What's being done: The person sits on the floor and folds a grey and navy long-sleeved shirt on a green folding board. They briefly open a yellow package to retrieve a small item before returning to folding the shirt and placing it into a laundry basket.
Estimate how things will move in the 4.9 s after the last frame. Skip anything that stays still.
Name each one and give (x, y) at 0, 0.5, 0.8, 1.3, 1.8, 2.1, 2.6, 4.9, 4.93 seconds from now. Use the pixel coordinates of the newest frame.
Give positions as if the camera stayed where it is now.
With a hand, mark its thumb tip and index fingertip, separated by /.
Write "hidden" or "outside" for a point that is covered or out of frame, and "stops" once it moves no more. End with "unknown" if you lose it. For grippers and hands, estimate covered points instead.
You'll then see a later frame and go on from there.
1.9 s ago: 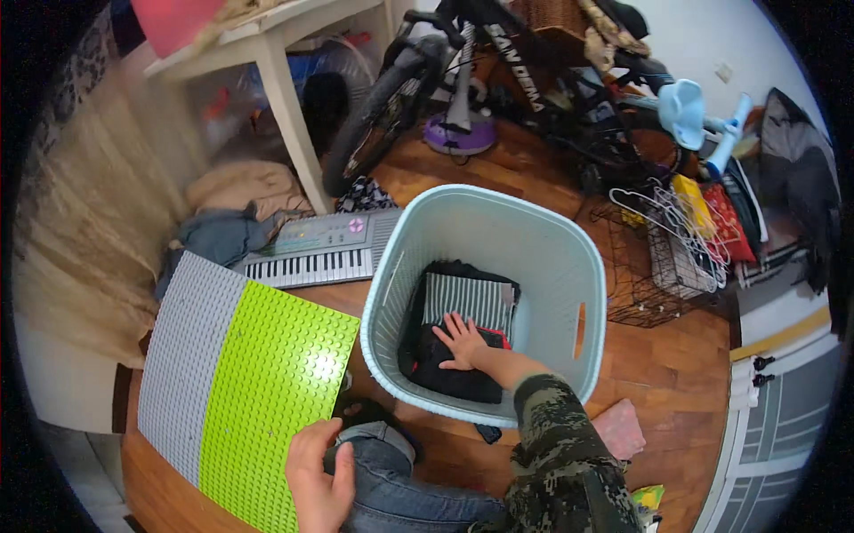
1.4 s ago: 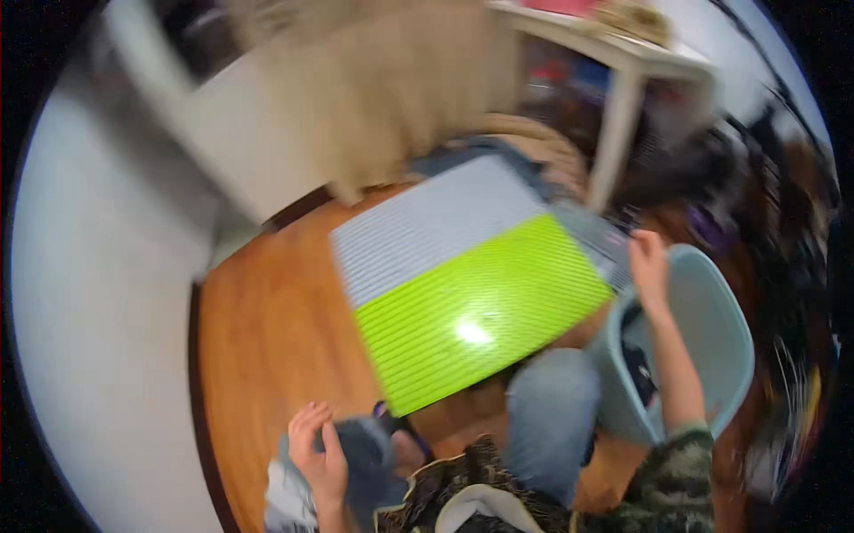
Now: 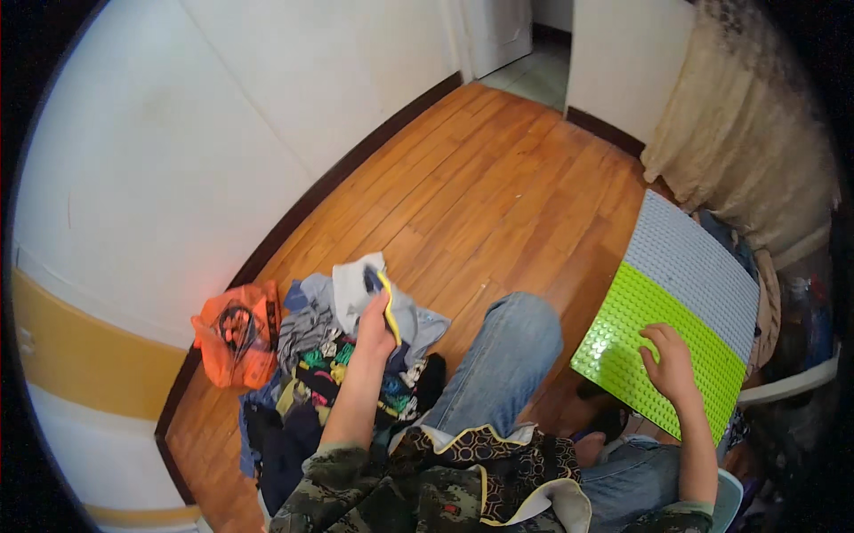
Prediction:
grey and navy long-sleeved shirt: (398, 314) (712, 303) (659, 370) (756, 343) (699, 294) (722, 273) (688, 313) (705, 321) (707, 323)
left hand: (384, 290)/(393, 289) (677, 291)/(682, 289) (684, 321)/(678, 330) (630, 300)/(633, 286) (706, 268)/(715, 274) (734, 269)/(742, 275) (708, 307)/(718, 298) (722, 327)/(724, 317) (723, 329)/(725, 318)
right hand: (645, 351)/(647, 335) (668, 313)/(683, 293) (682, 339)/(676, 345) (797, 266)/(787, 269) (679, 364)/(693, 367) (669, 473)/(703, 461) unknown

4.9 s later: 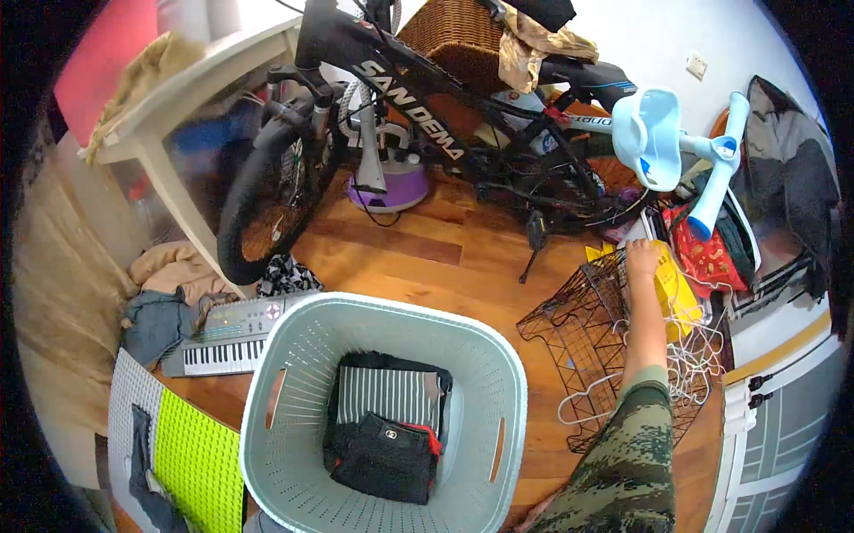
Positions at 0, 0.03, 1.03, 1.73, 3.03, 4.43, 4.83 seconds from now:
grey and navy long-sleeved shirt: (152, 490) (152, 490) (157, 495) (167, 499) outside stops
yellow cardboard box: (671, 290) (671, 290) (659, 287) (630, 239) hidden hidden hidden
left hand: (143, 481)/(138, 468) (142, 481)/(137, 468) (149, 481)/(143, 463) outside unknown
right hand: (631, 254)/(632, 248) (629, 253)/(630, 248) (638, 277)/(640, 276) (645, 247)/(647, 243) unknown

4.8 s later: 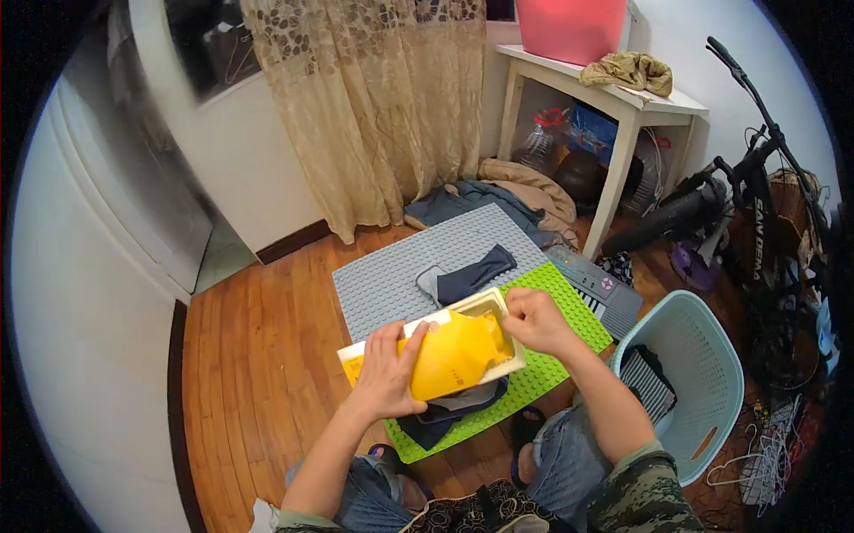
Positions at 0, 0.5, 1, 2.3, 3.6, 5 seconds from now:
yellow cardboard box: (427, 357) (404, 355) (344, 343) (377, 357) (431, 354) (391, 335)
cream plastic tray of sachets: (496, 326) (490, 319) (514, 280) (540, 291) (537, 293) (638, 83)
small yellow sachet: hidden hidden (539, 284) (560, 293) (585, 338) (652, 108)
left hand: (419, 398)/(422, 324) (397, 394)/(401, 323) (355, 378)/(299, 339) (398, 383)/(322, 346) (421, 403)/(414, 327) (396, 381)/(369, 312)
right hand: (509, 320)/(519, 323) (525, 301)/(530, 303) (572, 276)/(578, 281) (520, 304)/(536, 276) (573, 311)/(583, 313) (651, 83)/(654, 95)

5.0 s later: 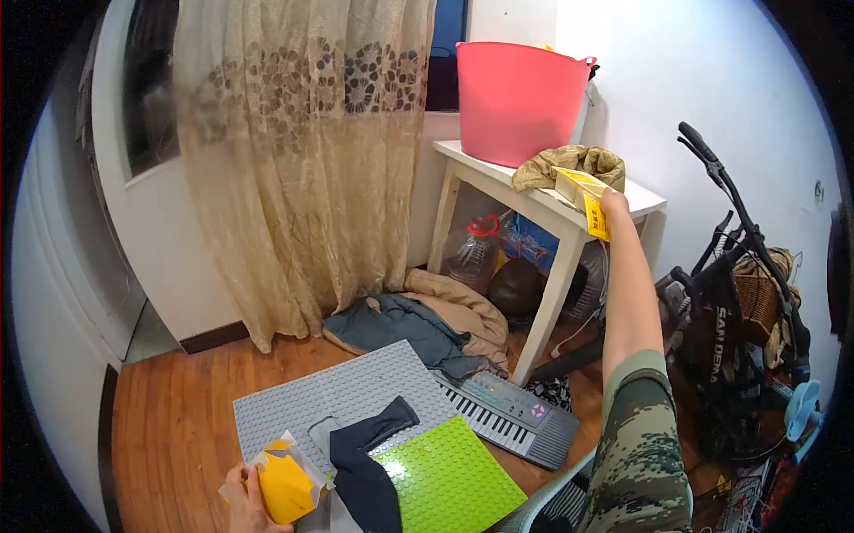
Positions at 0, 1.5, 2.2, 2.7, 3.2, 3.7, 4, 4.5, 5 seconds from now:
yellow cardboard box: (280, 484) (695, 525) hidden hidden hidden hidden hidden hidden hidden
small yellow sachet: (595, 217) outside (723, 532) outside (544, 524) (309, 524) (309, 516) (309, 524) outside
left hand: (285, 530)/(249, 469) outside/(328, 516) (290, 527)/(289, 503) outside/(282, 531) outside/(367, 529) (301, 523)/(309, 516) (311, 529)/(317, 520) (294, 520)/(296, 519) outside/(307, 531)
right hand: (597, 188)/(600, 201) (659, 529)/(652, 532) unknown

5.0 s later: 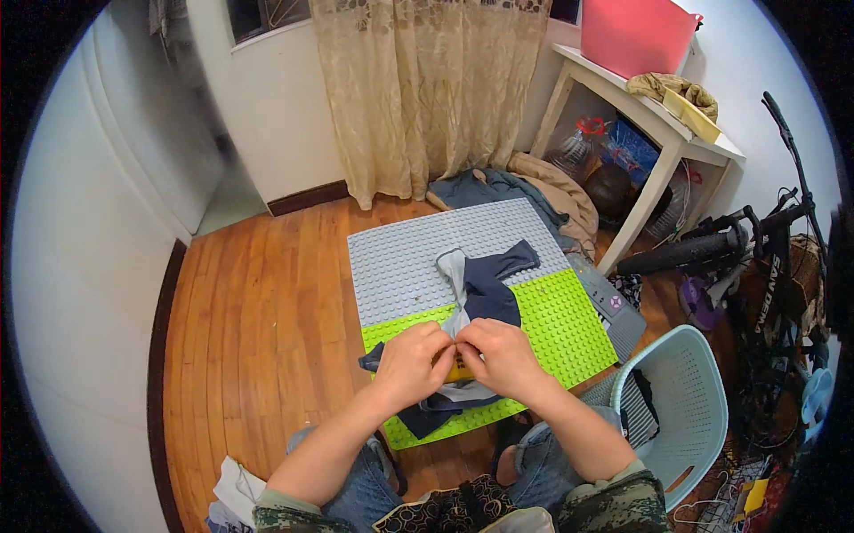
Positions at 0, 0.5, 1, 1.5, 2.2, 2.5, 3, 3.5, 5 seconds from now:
small yellow sachet: (459, 366) (457, 370) (449, 382) (455, 364) (468, 328) (464, 330) (451, 334) (453, 333) (464, 338)
left hand: (451, 351)/(445, 348) (451, 359)/(448, 357) (447, 354)/(447, 356) (454, 341)/(459, 348) (450, 336)/(455, 323) (455, 341)/(457, 321) (459, 340)/(442, 312) (461, 348)/(450, 316) (451, 352)/(454, 318)
right hand: (464, 345)/(465, 341) (462, 339)/(461, 348) (463, 358)/(462, 352) (471, 337)/(469, 333) (541, 274)/(535, 280) (491, 309)/(488, 305) (468, 342)/(469, 313) (475, 333)/(475, 321) (470, 336)/(475, 333)

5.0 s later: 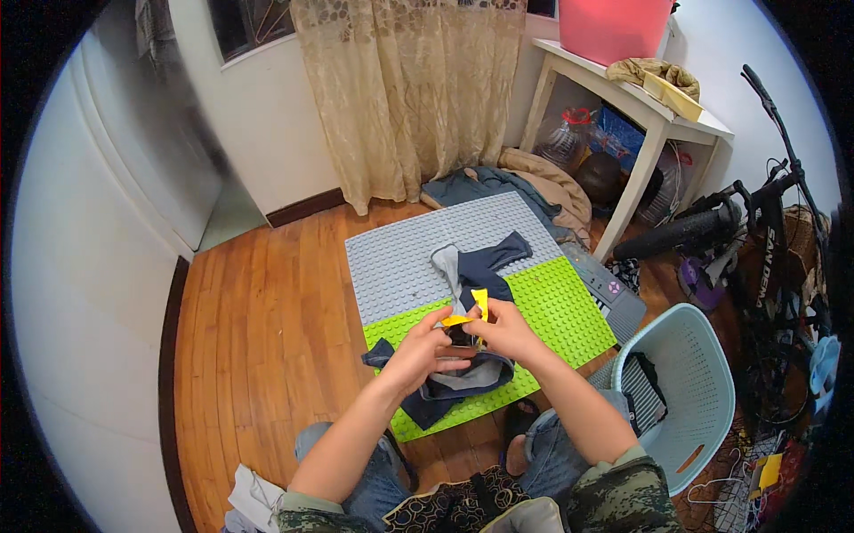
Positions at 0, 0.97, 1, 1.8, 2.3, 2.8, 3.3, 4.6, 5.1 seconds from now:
grey and navy long-sleeved shirt: (467, 362) (467, 362) (467, 362) (467, 362) (467, 362) (467, 362) (467, 362) (457, 332) (437, 303)
small yellow sachet: (460, 328) (493, 475) (495, 476) (727, 456) outside (726, 527) hidden hidden hidden
left hand: (448, 341)/(450, 310) outside/(471, 482) outside/(473, 478) (473, 391)/(475, 367) (447, 405)/(455, 384) (403, 409)/(408, 384) (284, 441)/(284, 434) (469, 352)/(485, 319) (467, 290)/(479, 278)
right hand: (465, 325)/(471, 322) outside/(553, 491) outside/(549, 485) (731, 461)/(724, 457) (724, 528)/outside (723, 529)/outside (668, 378)/(668, 381) (483, 281)/(480, 278) (385, 407)/(378, 385)

